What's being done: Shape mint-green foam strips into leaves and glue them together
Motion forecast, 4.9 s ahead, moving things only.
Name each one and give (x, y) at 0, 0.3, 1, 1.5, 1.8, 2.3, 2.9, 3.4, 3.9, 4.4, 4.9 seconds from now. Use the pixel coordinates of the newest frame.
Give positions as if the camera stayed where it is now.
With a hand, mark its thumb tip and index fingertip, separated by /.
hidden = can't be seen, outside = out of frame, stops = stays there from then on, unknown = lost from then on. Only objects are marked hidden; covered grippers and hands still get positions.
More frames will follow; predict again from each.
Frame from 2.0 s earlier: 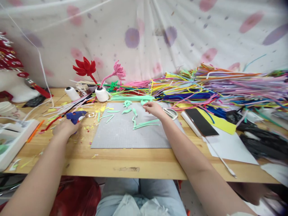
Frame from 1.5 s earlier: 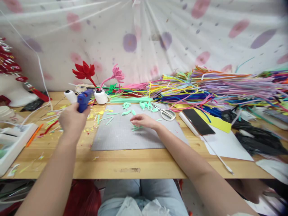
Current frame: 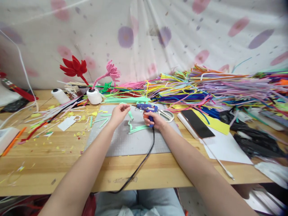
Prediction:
blue hot glue gun: (148, 110) (148, 110) (149, 109) (150, 109) (149, 109) (148, 106) (141, 111) stops
left hand: (131, 108)/(131, 107) (131, 108)/(130, 108) (86, 107)/(86, 112) (118, 109)/(115, 108) (123, 114)/(125, 112) (125, 113)/(123, 111) (125, 115)/(124, 114) (125, 115)/(124, 113) (125, 115)/(124, 114) (123, 114)/(122, 113) (123, 114)/(121, 113)
right hand: (145, 114)/(145, 117) (145, 114)/(144, 117) (145, 114)/(146, 117) (145, 114)/(145, 115) (144, 114)/(144, 113) (143, 109)/(146, 113) (137, 115)/(141, 118) (135, 116)/(138, 118) (134, 116)/(137, 117) (135, 116)/(138, 118) (135, 116)/(141, 119)

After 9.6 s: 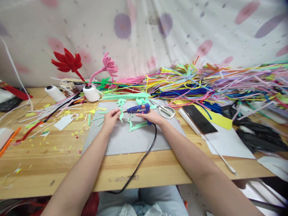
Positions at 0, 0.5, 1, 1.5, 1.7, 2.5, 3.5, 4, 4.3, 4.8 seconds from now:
blue hot glue gun: (140, 109) (139, 112) (147, 107) (147, 112) stops
mint-green leaf piece: (122, 115) (121, 114) (113, 110) (114, 111) (114, 112) (109, 111) (122, 117) (121, 116) stops
mint-green leaf piece: (129, 112) (129, 112) (129, 112) (129, 112) (129, 112) hidden (128, 114) (127, 115) (125, 116) (122, 113)
left hand: (122, 112)/(121, 110) (121, 111)/(120, 109) (112, 108)/(111, 107) (114, 109)/(112, 108) (113, 110)/(112, 109) (107, 110)/(106, 109) (122, 115)/(121, 113) (119, 114)/(118, 111) (124, 114)/(124, 113) (119, 111)/(118, 112)
right hand: (136, 115)/(142, 116) (135, 118)/(140, 119) (143, 111)/(145, 108) (145, 106)/(148, 94) (133, 105)/(133, 102) unknown

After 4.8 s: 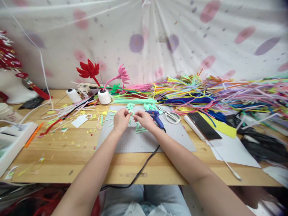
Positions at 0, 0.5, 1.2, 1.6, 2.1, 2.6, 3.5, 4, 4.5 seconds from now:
mint-green leaf piece: (130, 118) (130, 119) (130, 119) (132, 108) (130, 120) (129, 118) (132, 119) (131, 119) (128, 120)
mint-green leaf piece: (134, 115) (134, 115) (135, 113) (135, 112) (136, 113) (139, 110) (135, 115) (135, 114) (138, 114)
left hand: (131, 113)/(130, 114) (132, 111)/(130, 114) (134, 110)/(133, 113) (136, 108)/(134, 113) (138, 108)/(134, 112) (131, 104)/(130, 107) (129, 118)/(129, 117) (128, 119)/(131, 115) (127, 116)/(129, 114)
right hand: (133, 116)/(134, 118) (133, 115)/(135, 117) (135, 115)/(136, 116) (135, 114)/(137, 115) (136, 115)/(137, 117) (139, 115)/(139, 116) (136, 120)/(137, 120) stops

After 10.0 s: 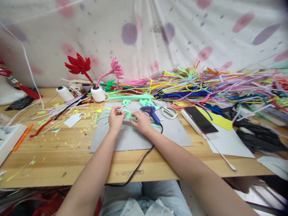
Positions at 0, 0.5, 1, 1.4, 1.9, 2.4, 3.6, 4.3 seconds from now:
left hand: (126, 112)/(121, 108) (127, 111)/(121, 106) (129, 113)/(121, 105) (130, 114)/(121, 106) (130, 114)/(121, 106) (130, 114)/(121, 107) (114, 106)/(113, 108) (124, 111)/(123, 111)
right hand: (131, 119)/(131, 116) (132, 118)/(131, 116) (132, 117)/(132, 115) (133, 115)/(133, 115) (132, 114)/(133, 115) (132, 115)/(131, 116) (130, 117)/(131, 119) (136, 114)/(133, 113)

